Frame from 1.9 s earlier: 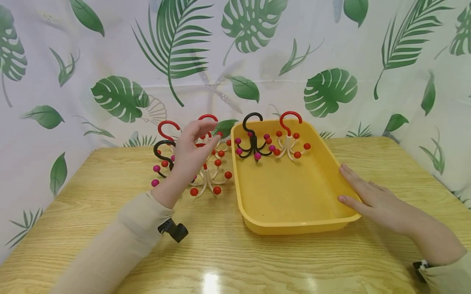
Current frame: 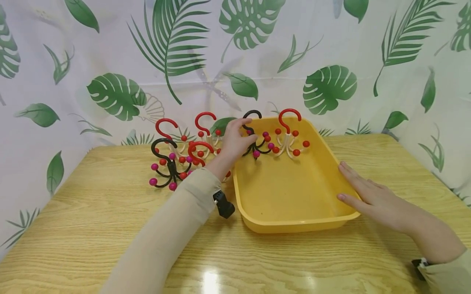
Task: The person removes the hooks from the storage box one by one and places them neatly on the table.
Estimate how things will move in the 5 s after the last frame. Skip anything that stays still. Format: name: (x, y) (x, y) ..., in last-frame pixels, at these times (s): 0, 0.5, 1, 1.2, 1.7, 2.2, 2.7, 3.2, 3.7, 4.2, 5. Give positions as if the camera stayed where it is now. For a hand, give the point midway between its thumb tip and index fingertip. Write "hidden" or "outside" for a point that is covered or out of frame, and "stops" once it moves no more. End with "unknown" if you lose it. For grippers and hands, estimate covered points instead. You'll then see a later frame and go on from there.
black hook with magenta balls: (252, 139) (253, 141) (254, 144) (255, 143) (259, 147) (259, 157) (234, 166) (194, 179) (166, 183) (161, 187) (160, 190)
left hand: (260, 130) (260, 131) (262, 130) (263, 129) (267, 130) (267, 137) (241, 144) (202, 150) (177, 155) (169, 158) (164, 164)

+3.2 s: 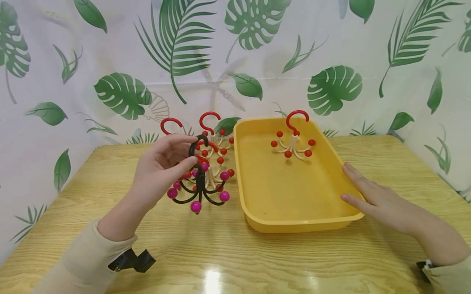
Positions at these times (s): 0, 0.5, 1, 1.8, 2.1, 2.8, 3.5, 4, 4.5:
black hook with magenta balls: (200, 177) (173, 182) (167, 186) stops
left hand: (207, 150) (182, 154) (174, 157) (169, 163) (168, 166) (167, 166) (177, 145) (223, 135) (267, 134)

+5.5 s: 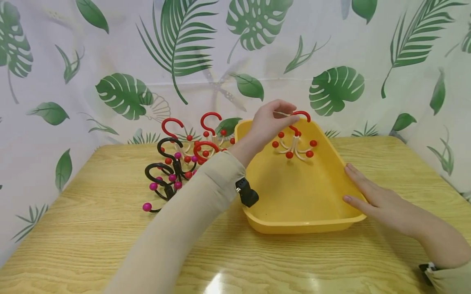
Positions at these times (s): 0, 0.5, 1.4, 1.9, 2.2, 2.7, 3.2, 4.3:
cream hook with red top and red balls: (296, 139) (296, 139) (302, 139) (309, 135) (294, 142) (239, 161) (211, 179) (207, 193)
left hand: (299, 117) (296, 123) (311, 125) (319, 113) (304, 118) (250, 136) (220, 155) (212, 170)

